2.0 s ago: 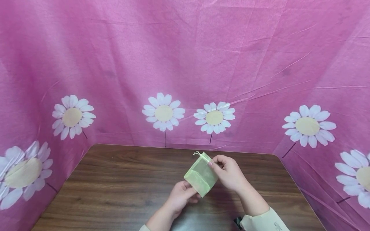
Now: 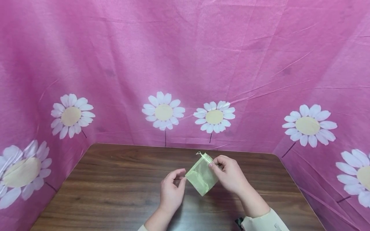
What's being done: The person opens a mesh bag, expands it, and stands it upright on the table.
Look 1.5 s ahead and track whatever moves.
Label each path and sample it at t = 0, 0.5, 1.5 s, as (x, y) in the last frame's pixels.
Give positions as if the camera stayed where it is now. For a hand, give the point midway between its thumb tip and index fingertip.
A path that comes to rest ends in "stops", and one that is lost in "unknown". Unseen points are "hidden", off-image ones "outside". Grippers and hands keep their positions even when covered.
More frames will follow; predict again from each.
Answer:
light green mesh drawstring bag: (202, 175) (202, 176) (197, 183)
left hand: (188, 176) (193, 184) (196, 190)
right hand: (214, 168) (211, 173) (206, 184)

